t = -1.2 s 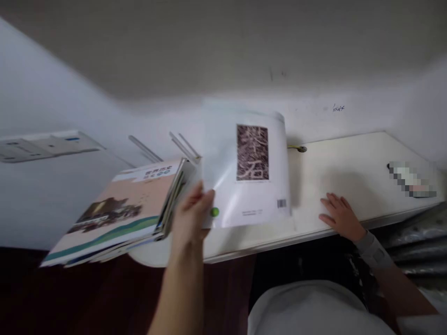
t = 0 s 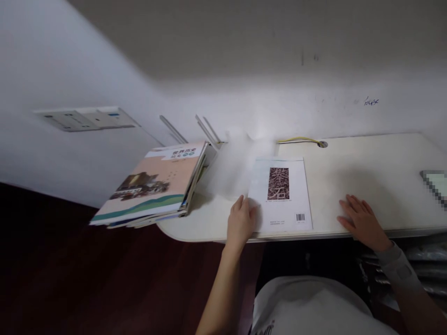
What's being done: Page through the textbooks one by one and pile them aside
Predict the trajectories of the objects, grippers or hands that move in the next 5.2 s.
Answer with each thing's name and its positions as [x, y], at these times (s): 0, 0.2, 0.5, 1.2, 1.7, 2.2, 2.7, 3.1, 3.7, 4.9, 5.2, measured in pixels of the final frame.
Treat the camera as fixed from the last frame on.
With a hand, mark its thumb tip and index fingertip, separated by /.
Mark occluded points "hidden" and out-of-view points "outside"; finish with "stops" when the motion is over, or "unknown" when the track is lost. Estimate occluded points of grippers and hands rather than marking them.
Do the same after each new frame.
white and teal calligraphy textbook: [279, 195] [281, 195] [280, 193] [299, 191] [300, 192] [307, 191] stops
clear plastic book cover: [316, 195] [316, 195] [316, 195] [316, 195] [316, 195] [360, 187] [351, 187] [350, 182] [346, 181] [348, 183] [349, 184]
left hand: [253, 207]/[251, 200] [256, 206]/[252, 195] [288, 216]/[287, 194] [342, 217]/[337, 200] [346, 216]/[339, 199] [363, 222]/[349, 197] [348, 197]/[348, 192] [338, 184]/[327, 169] [346, 182]/[337, 169] [340, 174]/[338, 163] [339, 173]/[336, 161]
right hand: [340, 217]/[340, 203] [340, 217]/[340, 203] [337, 214]/[336, 202] [345, 205]/[351, 193] [357, 200]/[350, 195] [360, 198]/[352, 196] [351, 202]/[348, 195] [350, 201]/[347, 194] stops

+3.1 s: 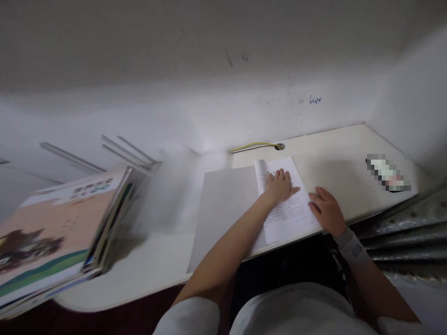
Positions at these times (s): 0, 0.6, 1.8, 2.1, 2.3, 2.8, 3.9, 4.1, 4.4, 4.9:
white and teal calligraphy textbook: [260, 206] [260, 206] [263, 206] [264, 204] [262, 204] [264, 203] [265, 203] [266, 201] [266, 202] [271, 200]
left hand: [299, 188]/[287, 173] [305, 184]/[297, 171] [300, 177]/[299, 164] [299, 175]/[296, 163] [296, 191]/[289, 174] [299, 191]/[291, 172] [281, 233]/[291, 217] [282, 230]/[294, 217] [288, 231]/[300, 218] [291, 233]/[304, 222]
right hand: [311, 204]/[308, 196] [311, 207]/[308, 198] [310, 206]/[307, 197] [310, 206]/[308, 198] [310, 206]/[308, 196] [311, 211]/[310, 197] [321, 204]/[316, 195] [320, 205]/[316, 194] [319, 207]/[315, 195] [318, 204]/[315, 189]

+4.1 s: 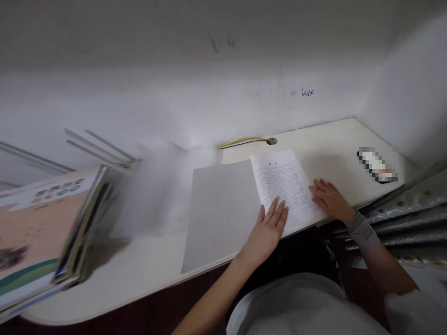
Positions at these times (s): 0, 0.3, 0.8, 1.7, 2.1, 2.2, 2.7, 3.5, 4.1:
white and teal calligraphy textbook: [258, 197] [259, 198] [264, 196] [266, 197] [265, 199] [264, 198] [268, 198] [269, 192] [270, 191]
left hand: [276, 225]/[288, 211] [282, 225]/[293, 212] [285, 228]/[297, 215] [264, 153]/[266, 153] [269, 153]/[268, 156] [270, 154]/[269, 156] [272, 154]/[272, 156] [286, 187]/[276, 171] [305, 210]/[301, 189]
right hand: [313, 198]/[309, 188] [312, 201]/[308, 189] [311, 198]/[308, 183] [307, 185]/[306, 171] [306, 185]/[306, 171] [306, 186]/[306, 172] [304, 188]/[304, 173] [307, 181]/[309, 167] [324, 185]/[325, 169]

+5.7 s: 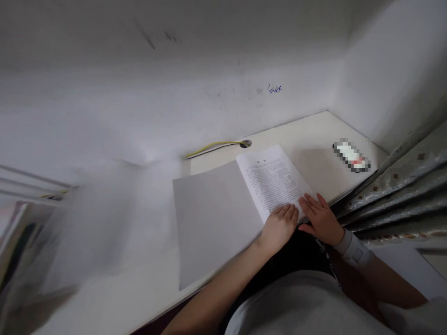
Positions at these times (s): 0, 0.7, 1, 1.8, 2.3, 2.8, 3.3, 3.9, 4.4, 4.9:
white and teal calligraphy textbook: [250, 197] [252, 196] [251, 198] [254, 200] [254, 204] [255, 199] [278, 175] [262, 190] [266, 189] [271, 188]
clear plastic book cover: [261, 192] [258, 192] [256, 195] [258, 199] [255, 203] [224, 181] [177, 214] [213, 209] stops
left hand: [293, 218]/[297, 212] [302, 219]/[306, 211] [289, 210]/[284, 193] [198, 210]/[187, 199] [184, 238]/[173, 255] [218, 170]/[216, 182] [128, 223]/[130, 231] [231, 208]/[227, 196] [242, 210]/[230, 198] [249, 211]/[236, 198]
right hand: [298, 226]/[297, 202] [296, 235]/[298, 200] [299, 212]/[300, 185] [260, 232]/[255, 210] [251, 237]/[248, 219] [238, 162]/[219, 166] [302, 169]/[296, 151] [286, 186]/[282, 179] [291, 185]/[287, 183] [291, 180]/[294, 184]

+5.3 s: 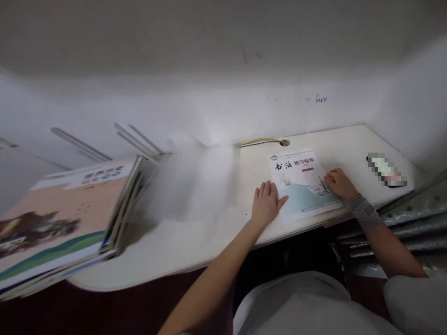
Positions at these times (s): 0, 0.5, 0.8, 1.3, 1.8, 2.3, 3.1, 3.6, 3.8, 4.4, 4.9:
white and teal calligraphy textbook: [302, 184] [300, 180] [300, 180] [300, 178] [299, 179] [295, 187] [296, 181] [295, 181] [300, 181] [287, 189] [286, 190]
clear plastic book cover: [251, 191] [251, 191] [251, 191] [251, 191] [251, 191] [251, 191] [251, 191] [251, 191] [251, 191] [246, 199] [242, 199]
left hand: [284, 198]/[273, 186] [313, 175]/[313, 187] [315, 181]/[309, 188] [313, 176]/[306, 189] [314, 177]/[311, 185] [277, 187]/[274, 195] [310, 177]/[310, 185] [309, 181]/[309, 185] [295, 188]/[293, 197] [246, 211]/[244, 199] [237, 213]/[239, 209]
right hand: [325, 177]/[324, 180] [313, 184]/[307, 175] [317, 182]/[312, 172] [310, 190]/[310, 171] [314, 187]/[312, 170] [286, 195]/[285, 172] [314, 183]/[311, 164] [314, 188]/[313, 165] [312, 173]/[318, 145] [256, 204]/[255, 187] [247, 205]/[249, 188]

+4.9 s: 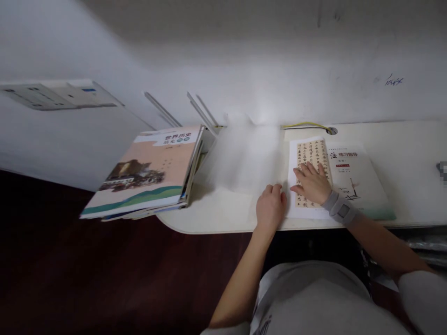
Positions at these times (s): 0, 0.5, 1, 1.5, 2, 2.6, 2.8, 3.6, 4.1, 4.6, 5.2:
left hand: [281, 193]/[281, 190] [281, 197]/[282, 191] [278, 188]/[281, 182] [280, 161]/[280, 155] [284, 158]/[280, 146] [282, 156]/[282, 141] [275, 154]/[274, 135] [285, 162]/[285, 150] [290, 168]/[287, 154] [326, 225]/[326, 212] [314, 228]/[316, 221]
right hand: [290, 187]/[293, 171] [305, 163]/[312, 145] [304, 171]/[309, 154] [306, 175]/[305, 157] [293, 180]/[290, 163] [294, 184]/[290, 166] [293, 185]/[289, 166] [289, 168]/[282, 155] [290, 166]/[282, 155] [312, 142]/[313, 133] [311, 151]/[314, 137]

